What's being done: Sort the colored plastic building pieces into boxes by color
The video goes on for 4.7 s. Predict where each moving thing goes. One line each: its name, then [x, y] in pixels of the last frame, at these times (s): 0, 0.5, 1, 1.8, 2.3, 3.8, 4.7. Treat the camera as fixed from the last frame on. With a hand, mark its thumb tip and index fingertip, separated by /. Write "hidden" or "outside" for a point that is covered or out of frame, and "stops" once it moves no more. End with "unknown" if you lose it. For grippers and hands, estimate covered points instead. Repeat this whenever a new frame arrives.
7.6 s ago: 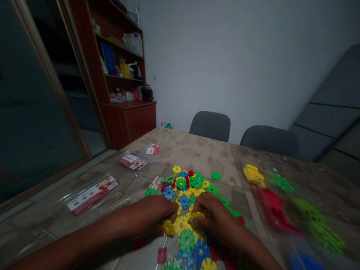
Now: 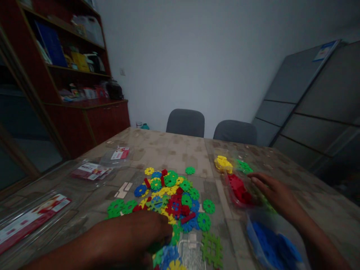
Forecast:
left hand: outside/[166, 247] [148, 269]/[166, 246] [148, 231]/[161, 220] [154, 217]/[166, 210] [155, 216]/[166, 207] [146, 223]/[160, 203] [152, 218]/[161, 211]
right hand: [250, 179]/[245, 180] outside/[203, 260] [181, 262]/[168, 247] [190, 220]/[184, 220] [191, 211]/[184, 207] [209, 238]/[197, 217] [192, 216]/[190, 218]

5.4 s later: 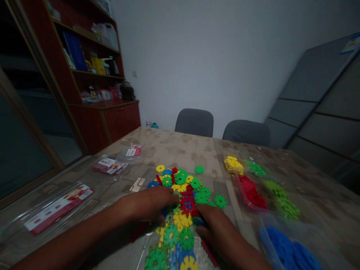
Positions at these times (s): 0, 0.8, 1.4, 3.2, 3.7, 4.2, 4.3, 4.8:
bunch of blue gear pieces: [199, 221] [205, 215] [203, 221] [208, 214] [196, 242] [191, 251] [189, 252] [192, 248]
blue gear piece: [159, 216] [159, 217] [161, 215] [169, 215] [167, 227] [167, 265] [167, 269] [166, 234]
large green gear piece: [156, 261] [156, 261] [156, 261] [156, 261] [157, 248] hidden hidden hidden
left hand: [160, 222]/[178, 208] [163, 206]/[170, 209] [166, 215]/[179, 207] [163, 223]/[168, 225] [159, 229]/[168, 236] [158, 269]/[171, 260] outside/[170, 259] [157, 239]/[164, 236]
right hand: [201, 232]/[191, 214] [206, 215]/[197, 215] [205, 220]/[194, 203] [211, 223]/[205, 217] [205, 249]/[197, 251] unknown

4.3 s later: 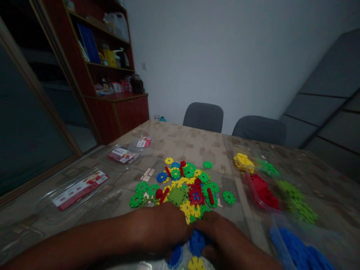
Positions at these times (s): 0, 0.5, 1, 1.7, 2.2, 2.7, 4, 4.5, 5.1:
bunch of blue gear pieces: [197, 242] [199, 239] [199, 229] [217, 211] [307, 238] hidden hidden hidden hidden
blue gear piece: [175, 254] [175, 223] [185, 219] hidden hidden hidden hidden hidden hidden
red square grid piece: [196, 195] [196, 195] [196, 195] [196, 195] [196, 195] [196, 195] [185, 211] [198, 199] [203, 191]
left hand: [168, 254]/[178, 245] [166, 226]/[173, 225] [177, 226]/[184, 220] [193, 201]/[189, 200] [182, 182]/[181, 181] [169, 181]/[175, 176] [155, 196]/[159, 194] [159, 197]/[165, 199] [170, 214]/[175, 210]
right hand: [208, 256]/[188, 242] [208, 255]/[192, 229] [202, 248]/[197, 226] [223, 218]/[222, 212] [314, 234]/[306, 226] [232, 223]/[219, 207] [187, 222]/[180, 204] [200, 199]/[198, 206] [192, 221]/[184, 216]

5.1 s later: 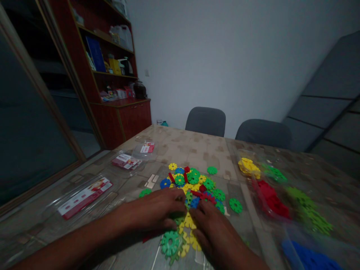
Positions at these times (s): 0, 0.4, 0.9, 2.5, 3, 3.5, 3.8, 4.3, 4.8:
bunch of yellow gear pieces: hidden hidden [205, 230] [202, 245] [204, 244] [207, 243] [206, 229] [199, 234] [247, 195]
yellow gear piece: hidden hidden [183, 244] [183, 248] [180, 243] [181, 227] [188, 227] [191, 235] hidden
left hand: [176, 223]/[181, 219] [163, 206]/[169, 206] [160, 218]/[170, 209] [174, 254]/[180, 252] [172, 246]/[180, 251] [176, 224]/[185, 220] [182, 229]/[185, 227] [184, 236]/[187, 228] [184, 212]/[194, 193]
right hand: [198, 231]/[190, 225] [194, 229]/[189, 220] [211, 226]/[205, 225] [211, 256]/[200, 235] [198, 269]/outside [211, 264]/[197, 236] [208, 242]/[198, 221] [201, 251]/[188, 232] [247, 200]/[239, 191]

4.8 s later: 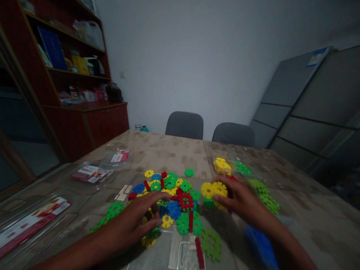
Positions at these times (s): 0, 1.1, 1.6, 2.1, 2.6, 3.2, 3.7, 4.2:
bunch of yellow gear pieces: [215, 192] [220, 161] hidden hidden hidden hidden hidden hidden
small yellow gear piece: hidden hidden hidden hidden hidden hidden [179, 201] [173, 210]
small yellow gear piece: hidden hidden hidden hidden hidden hidden [148, 203] [142, 195]
left hand: [158, 220]/[169, 199] [127, 201]/[136, 189] unknown

